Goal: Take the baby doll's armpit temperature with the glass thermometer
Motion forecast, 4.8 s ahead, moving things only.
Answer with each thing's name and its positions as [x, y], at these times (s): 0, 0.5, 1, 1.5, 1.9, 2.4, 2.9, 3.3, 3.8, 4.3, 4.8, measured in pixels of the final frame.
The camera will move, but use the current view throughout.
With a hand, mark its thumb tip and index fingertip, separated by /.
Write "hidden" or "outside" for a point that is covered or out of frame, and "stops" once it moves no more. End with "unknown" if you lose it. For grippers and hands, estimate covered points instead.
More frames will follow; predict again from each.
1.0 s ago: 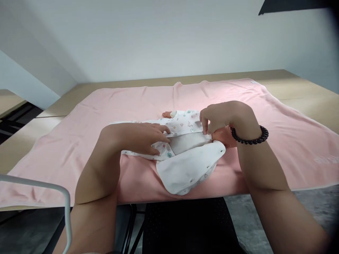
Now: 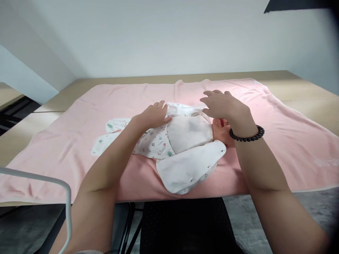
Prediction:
glass thermometer with blue end: [195, 114] [195, 114] [195, 114] [186, 83] [182, 72] [186, 69] [184, 70] [181, 75] [180, 74] [189, 76] [189, 67]
left hand: [171, 117]/[168, 108] [169, 114]/[166, 107] [166, 111]/[165, 104] [170, 103]/[170, 97] [164, 81]/[169, 75] [163, 74]/[169, 85] [166, 75]/[170, 89] [163, 81]/[167, 78] [166, 81]/[166, 78] [167, 79]/[162, 105] [155, 65]/[158, 103]
right hand: [205, 110]/[204, 108] [201, 120]/[202, 119] [209, 109]/[205, 112] [206, 78]/[203, 77] [204, 70]/[209, 63] [214, 57]/[218, 63] [213, 59]/[218, 66] [208, 73]/[215, 66] [205, 74]/[215, 69] [215, 59]/[222, 75] [228, 42]/[224, 63]

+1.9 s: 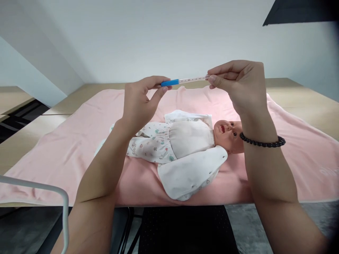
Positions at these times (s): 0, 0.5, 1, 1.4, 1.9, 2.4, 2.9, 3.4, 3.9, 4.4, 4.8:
glass thermometer with blue end: [185, 80] [189, 79] [188, 80] [185, 84] [184, 84] [192, 85] [192, 77] [216, 67] [218, 80] [220, 92] [217, 84]
left hand: [168, 89]/[173, 83] [168, 83]/[173, 93] [171, 85]/[174, 96] [168, 90]/[171, 86] [170, 90]/[171, 86] [172, 88]/[166, 112] [162, 77]/[163, 110] [137, 56]/[149, 98] [151, 83]/[155, 100] [170, 116]/[167, 121] [169, 117]/[169, 115]
right hand: [206, 79]/[210, 73] [216, 69]/[219, 74] [215, 71]/[219, 77] [210, 83]/[217, 77] [207, 84]/[216, 79] [216, 71]/[223, 85] [228, 56]/[224, 74] [244, 56]/[240, 67] unknown

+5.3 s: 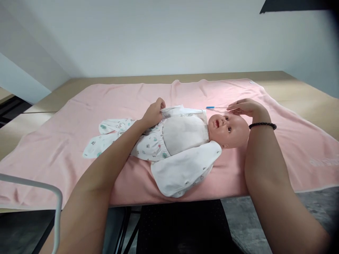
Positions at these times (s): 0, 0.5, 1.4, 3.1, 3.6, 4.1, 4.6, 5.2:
left hand: [161, 115]/[165, 108] [165, 107]/[163, 110] [157, 118]/[157, 116] unknown
right hand: [228, 108]/[230, 107] [210, 117]/[199, 108] [213, 129]/[195, 114] [189, 181]/[182, 166] [209, 160]/[204, 161] [213, 132]/[216, 133] [215, 133]/[218, 136] [209, 130]/[215, 132]

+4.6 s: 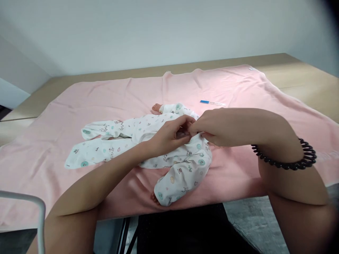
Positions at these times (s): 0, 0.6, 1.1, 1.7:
left hand: [191, 137]/[197, 126] [188, 138]/[192, 134] [193, 142]/[194, 135] [191, 140]/[192, 132]
right hand: [210, 133]/[213, 137] [203, 130]/[210, 132] [208, 130]/[208, 136] [208, 128]/[207, 136]

